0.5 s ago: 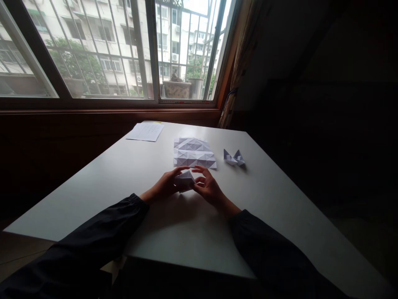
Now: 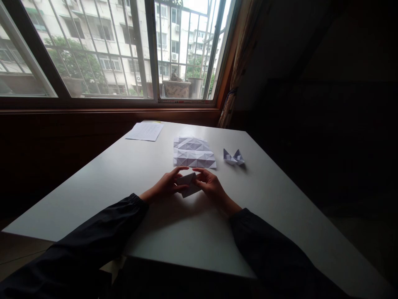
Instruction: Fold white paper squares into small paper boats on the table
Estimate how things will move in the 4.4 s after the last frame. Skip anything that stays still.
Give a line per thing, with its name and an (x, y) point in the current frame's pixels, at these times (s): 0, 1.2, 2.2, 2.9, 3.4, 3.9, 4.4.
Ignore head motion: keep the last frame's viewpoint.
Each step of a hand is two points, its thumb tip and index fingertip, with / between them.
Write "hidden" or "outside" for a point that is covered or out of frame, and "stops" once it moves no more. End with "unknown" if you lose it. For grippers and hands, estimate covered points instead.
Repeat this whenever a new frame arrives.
small folded white paper: (189, 184) (193, 182) (190, 187) (191, 177) (192, 176) (189, 176) (190, 182)
left hand: (188, 188)/(188, 169) (189, 195)/(188, 181) (189, 184)/(183, 187) (185, 179)/(185, 170) (187, 181)/(187, 171) (184, 177)/(184, 166) (186, 180)/(186, 179)
right hand: (193, 181)/(192, 171) (196, 176)/(200, 179) (192, 181)/(197, 187) (199, 173)/(197, 176) (198, 174)/(197, 173) (198, 174)/(196, 175) (197, 176)/(195, 176)

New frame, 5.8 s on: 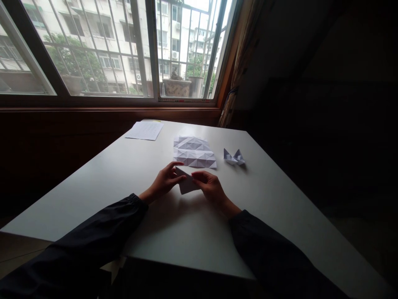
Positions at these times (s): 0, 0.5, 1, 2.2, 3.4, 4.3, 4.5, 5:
small folded white paper: (187, 182) (187, 172) (189, 171) (187, 177) (190, 195) (188, 192) (188, 190) (189, 188)
left hand: (187, 178)/(185, 166) (184, 175)/(180, 165) (183, 173)/(177, 163) (188, 185)/(189, 174) (183, 190)/(185, 191) (183, 200)/(189, 198) (182, 199)/(188, 197) (183, 193)/(188, 192)
right hand: (193, 180)/(192, 174) (194, 178)/(193, 173) (193, 180)/(194, 169) (194, 179)/(193, 182) (199, 190)/(195, 191) (194, 197)/(189, 196) (195, 196)/(188, 194) (198, 193)/(191, 191)

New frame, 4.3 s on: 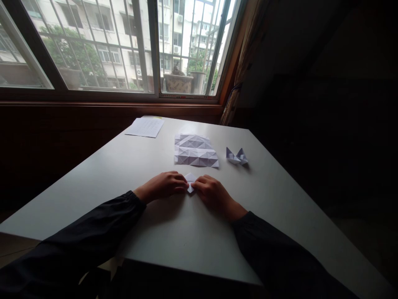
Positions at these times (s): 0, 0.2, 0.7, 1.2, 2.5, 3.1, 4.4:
small folded white paper: (190, 184) (190, 182) (192, 180) (192, 177) (191, 175) (190, 179) (189, 182)
left hand: (185, 191)/(191, 190) (185, 191)/(191, 189) (185, 185)/(190, 184) (185, 186)/(190, 181) (185, 181)/(188, 178) (184, 185)/(188, 183) (183, 189)/(187, 187)
right hand: (196, 189)/(191, 188) (197, 188)/(190, 186) (200, 185)/(193, 183) (201, 186)/(194, 179) (201, 188)/(194, 178) (197, 188)/(191, 183) (191, 193)/(193, 189)

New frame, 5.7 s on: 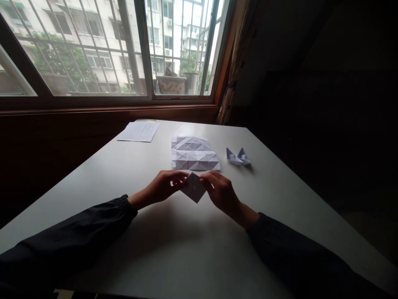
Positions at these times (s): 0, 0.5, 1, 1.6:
left hand: (186, 184)/(190, 179) (177, 190)/(183, 188) (184, 192)/(184, 189) (184, 190)/(190, 180)
right hand: (202, 181)/(199, 181) (201, 191)/(197, 191) (198, 192)/(196, 191) (198, 188)/(192, 188)

